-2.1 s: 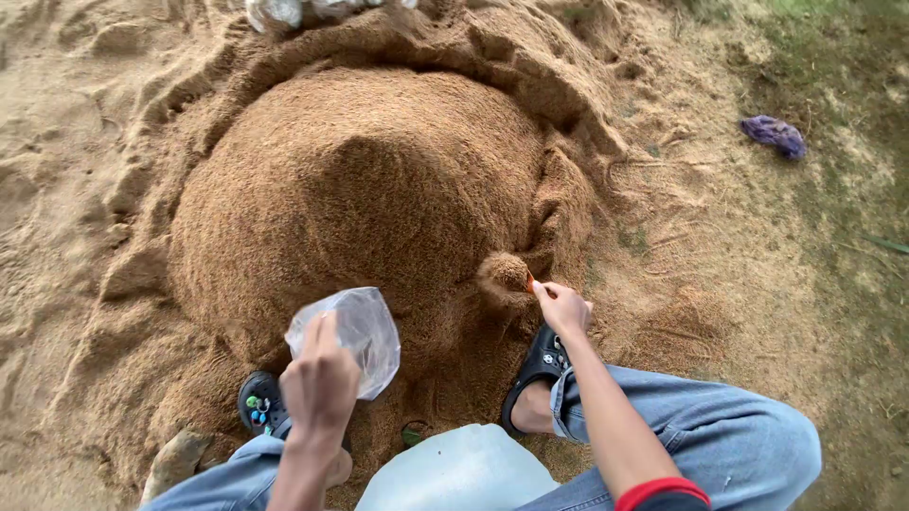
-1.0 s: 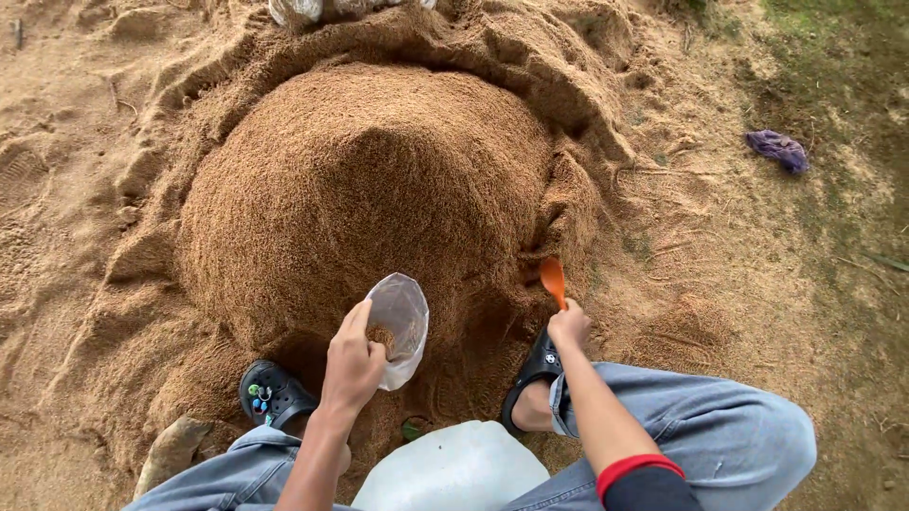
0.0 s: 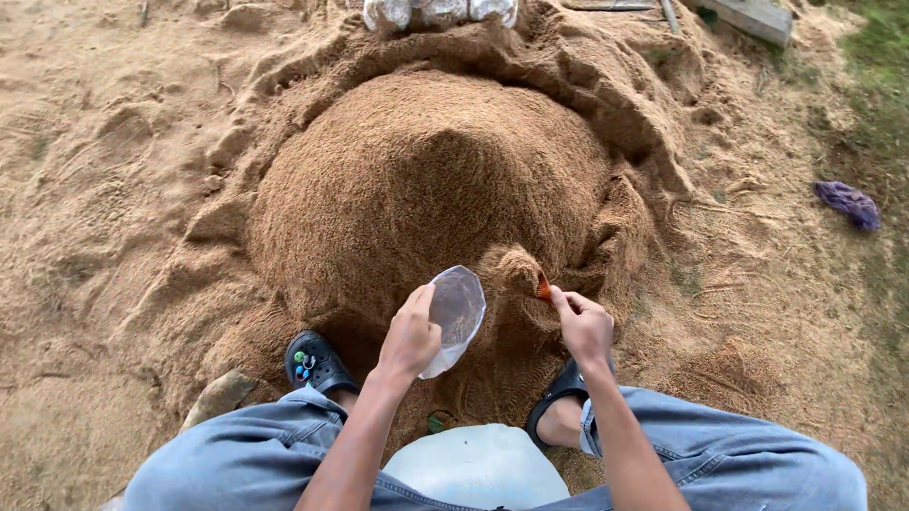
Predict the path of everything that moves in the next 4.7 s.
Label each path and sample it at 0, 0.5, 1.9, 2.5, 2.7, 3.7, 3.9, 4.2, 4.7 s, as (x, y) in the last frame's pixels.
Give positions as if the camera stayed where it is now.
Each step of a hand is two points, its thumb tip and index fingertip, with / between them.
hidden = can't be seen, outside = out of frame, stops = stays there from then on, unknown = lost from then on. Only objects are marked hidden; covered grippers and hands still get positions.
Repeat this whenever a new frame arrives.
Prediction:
clear plastic bag: (452, 318) (448, 315) (415, 304) (384, 292) (385, 298) (399, 299) (402, 300) (410, 302) (423, 305)
orange plastic scoop: (537, 282) (559, 269) (524, 281) (418, 405) (423, 386) (453, 376) (454, 354) (485, 306) (459, 270)
left hand: (425, 327)/(432, 285) (423, 327)/(424, 282) (386, 316)/(387, 277) (352, 326)/(352, 277) (352, 326)/(353, 278) (363, 324)/(369, 277) (364, 325)/(372, 278) (374, 330)/(380, 283) (398, 325)/(399, 279)
right hand: (552, 290)/(551, 299) (567, 305)/(568, 295) (533, 318)/(534, 310) (456, 395)/(445, 396) (455, 383)/(448, 380) (464, 377)/(472, 376) (470, 357)/(475, 357) (503, 312)/(509, 313) (510, 301)/(492, 283)

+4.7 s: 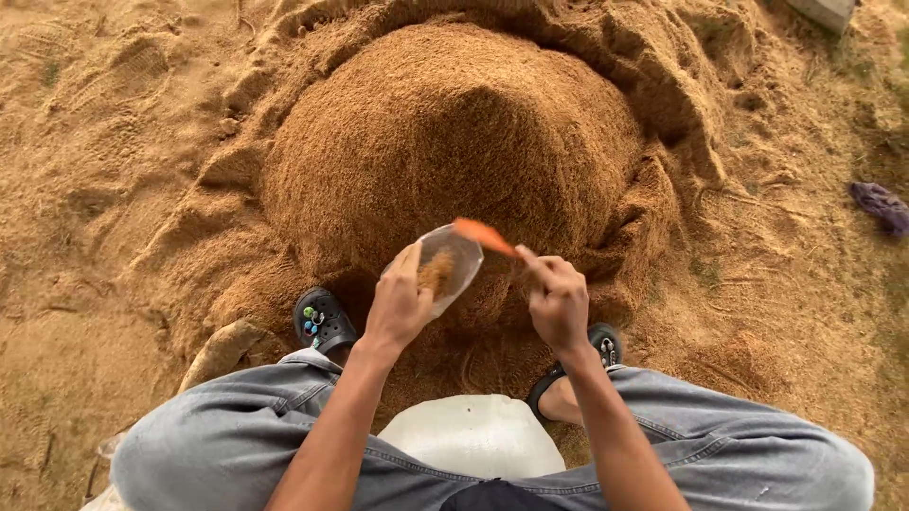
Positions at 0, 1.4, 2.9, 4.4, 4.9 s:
orange plastic scoop: (484, 237) (536, 247) (503, 247) (504, 233) (527, 145)
left hand: (418, 288)/(422, 241) (436, 292)/(442, 243) (429, 286)/(434, 236) (420, 289)/(416, 240) (415, 283)/(406, 234)
right hand: (535, 273)/(517, 252) (554, 265)/(550, 274) (522, 255)/(522, 268) (528, 246)/(522, 250) (552, 197)/(547, 172)

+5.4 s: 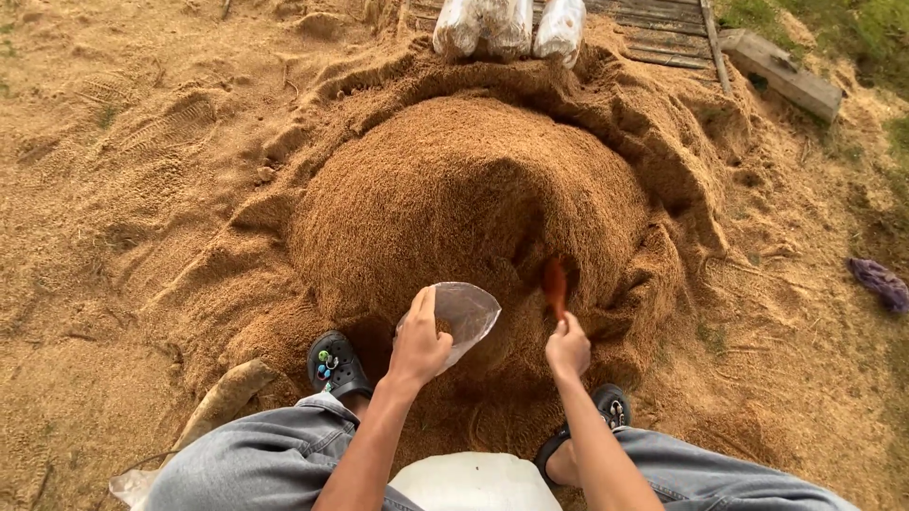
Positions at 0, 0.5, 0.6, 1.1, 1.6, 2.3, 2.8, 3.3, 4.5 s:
orange plastic scoop: (555, 285) (532, 302) (529, 298) (564, 286) (543, 319) (539, 279) (548, 359) (543, 309) (539, 352)
left hand: (438, 339)/(431, 290) (440, 339)/(435, 290) (439, 338)/(435, 290) (437, 338)/(435, 289) (440, 341)/(450, 302) (443, 338)/(441, 288) (442, 339)/(441, 291) (453, 350)/(450, 300) (452, 341)/(447, 298)
right hand: (564, 323)/(563, 314) (548, 318)/(546, 323) (544, 314)/(540, 321) (571, 328)/(569, 319) (558, 335)/(554, 341) (557, 319)/(553, 305) (556, 377)/(554, 374) (560, 323)/(554, 333) (543, 358)/(544, 368)

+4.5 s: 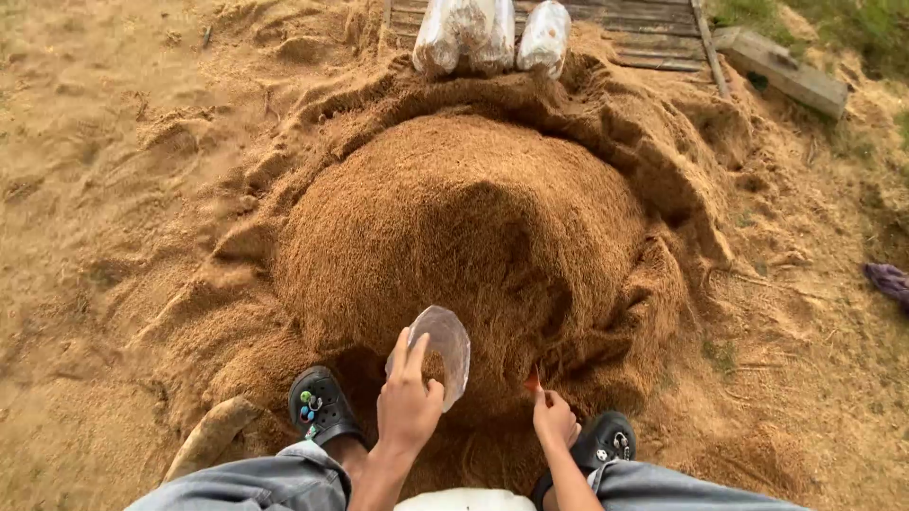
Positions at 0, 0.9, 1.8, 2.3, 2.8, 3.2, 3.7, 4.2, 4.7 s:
clear plastic bag: (439, 355) (443, 378) (432, 369) (417, 389) (419, 385) (418, 379) (425, 367) stops
orange plastic scoop: (533, 379) (516, 354) (526, 382) (519, 348) (440, 360) (565, 367) (531, 383) (481, 351) (553, 343)
left hand: (430, 383)/(424, 336) (422, 403)/(420, 349) (417, 396)/(403, 341) (386, 421)/(394, 361) (406, 411)/(399, 351) (403, 403)/(394, 350) (399, 388)/(409, 353) (403, 394)/(402, 345) (404, 397)/(402, 347)
right hand: (537, 386)/(540, 396) (530, 373)/(530, 382) (534, 402)/(534, 401) (533, 360)/(535, 371) (475, 378)/(472, 371) (569, 402)/(567, 395) (541, 399)/(540, 400) (499, 364)/(498, 368) (563, 384)/(565, 363)

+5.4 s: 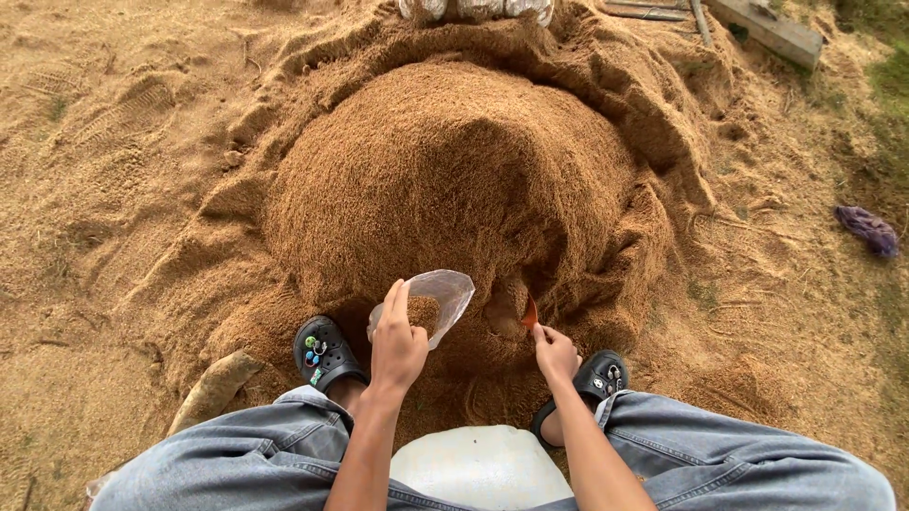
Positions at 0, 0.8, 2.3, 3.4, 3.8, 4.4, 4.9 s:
clear plastic bag: (432, 307) (432, 304) (431, 306) (433, 303) (424, 310) (395, 320) (402, 326)
orange plastic scoop: (527, 309) (519, 252) (496, 243) (520, 299) (467, 284) (421, 256) (420, 276)
left hand: (412, 334)/(409, 283) (420, 330)/(411, 281) (418, 331)/(403, 279) (432, 331)/(411, 284) (434, 331)/(409, 280) (359, 345)/(360, 301) (372, 355)/(368, 317)
right hand: (537, 326)/(537, 329) (539, 287)/(535, 277) (522, 285)/(517, 262) (532, 311)/(532, 321) (493, 291)/(494, 292) (438, 295)/(439, 299) (439, 305)/(451, 307)

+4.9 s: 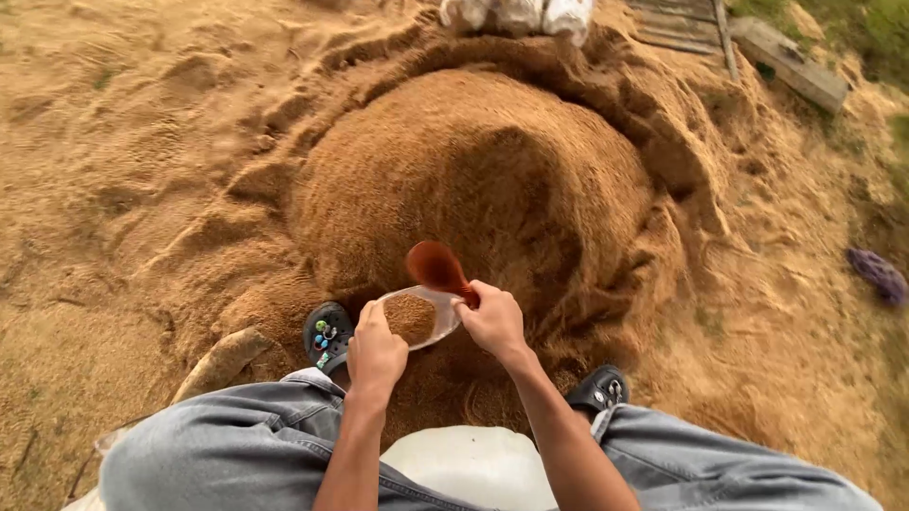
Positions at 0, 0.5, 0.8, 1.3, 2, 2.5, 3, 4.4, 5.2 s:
clear plastic bag: (418, 317) (427, 320) (436, 313) (442, 307) (436, 309) stops
orange plastic scoop: (440, 270) (626, 294) (628, 335) (581, 325) (547, 319) (492, 287) (547, 328) (528, 336) (483, 268)
left hand: (386, 342)/(385, 305) (399, 339)/(397, 296) (413, 333)/(410, 284) (423, 327)/(420, 280) (412, 326)/(407, 280) (413, 327)/(411, 276) stops
right hand: (456, 300)/(466, 303) (623, 325)/(619, 313) (619, 369)/(624, 352) (577, 350)/(577, 337) (556, 337)/(554, 335) (511, 302)/(508, 303) (563, 353)/(557, 353) (536, 351)/(534, 351) (511, 301)/(505, 287)

